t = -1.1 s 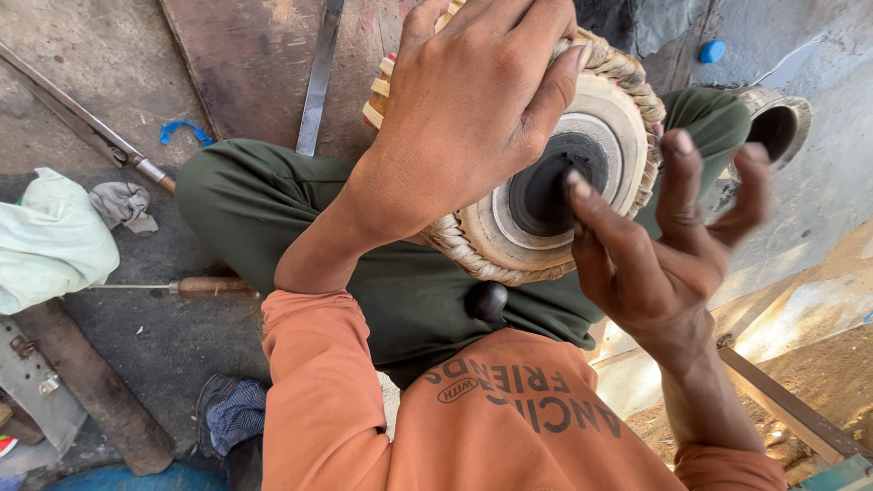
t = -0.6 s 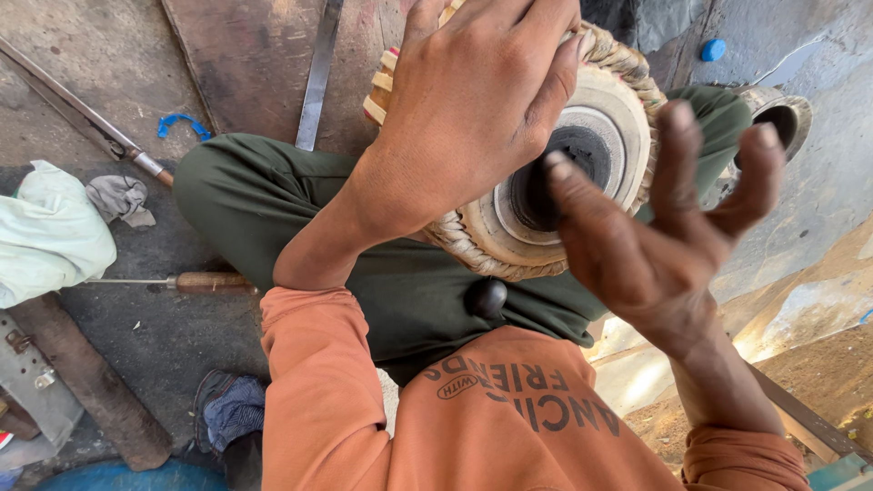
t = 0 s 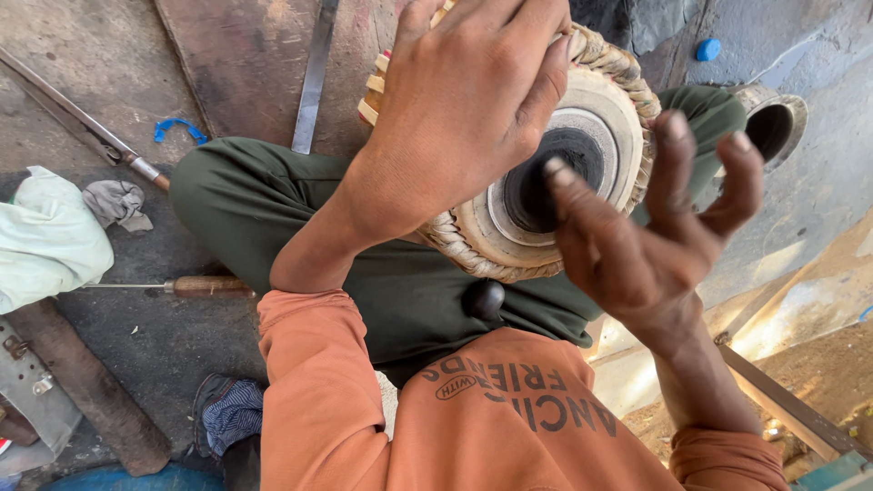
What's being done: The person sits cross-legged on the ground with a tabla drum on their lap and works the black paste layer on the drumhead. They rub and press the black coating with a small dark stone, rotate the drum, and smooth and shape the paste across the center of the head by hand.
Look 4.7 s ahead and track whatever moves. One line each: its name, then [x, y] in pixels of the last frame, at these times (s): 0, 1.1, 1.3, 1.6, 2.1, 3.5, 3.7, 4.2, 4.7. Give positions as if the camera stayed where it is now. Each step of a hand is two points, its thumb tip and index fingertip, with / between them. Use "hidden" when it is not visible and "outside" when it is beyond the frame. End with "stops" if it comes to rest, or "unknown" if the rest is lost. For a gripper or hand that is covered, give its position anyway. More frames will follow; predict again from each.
left hand: [554, 51]/[549, 36] [558, 44]/[564, 10] [560, 45]/[562, 14] [562, 39]/[560, 19] [563, 43]/[557, 27] [586, 69]/[592, 18] [587, 67]/[589, 17] [585, 69]/[583, 16] [589, 66]/[582, 14]
right hand: [578, 218]/[565, 192] [568, 220]/[551, 190] [584, 204]/[575, 175] [576, 218]/[561, 197] [594, 208]/[586, 187] [587, 225]/[558, 211] [598, 232]/[564, 216] [604, 216]/[575, 194] [584, 215]/[564, 193]

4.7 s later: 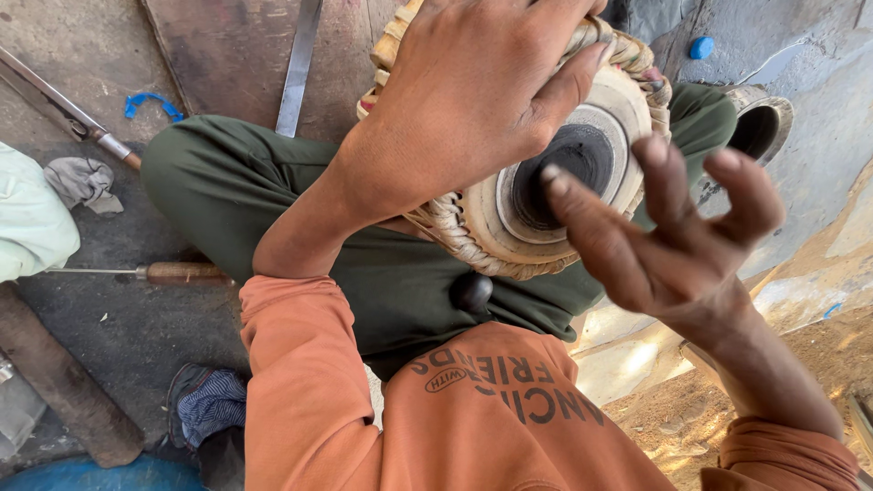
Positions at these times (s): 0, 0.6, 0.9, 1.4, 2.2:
left hand: [594, 54]/outside [532, 64]/[539, 17] [584, 39]/outside [596, 58]/[599, 11] [590, 47]/[593, 12]
right hand: [578, 208]/[561, 185] [690, 156]/[796, 123] [614, 198]/[664, 151] [568, 238]/[562, 202] [572, 226]/[567, 184]

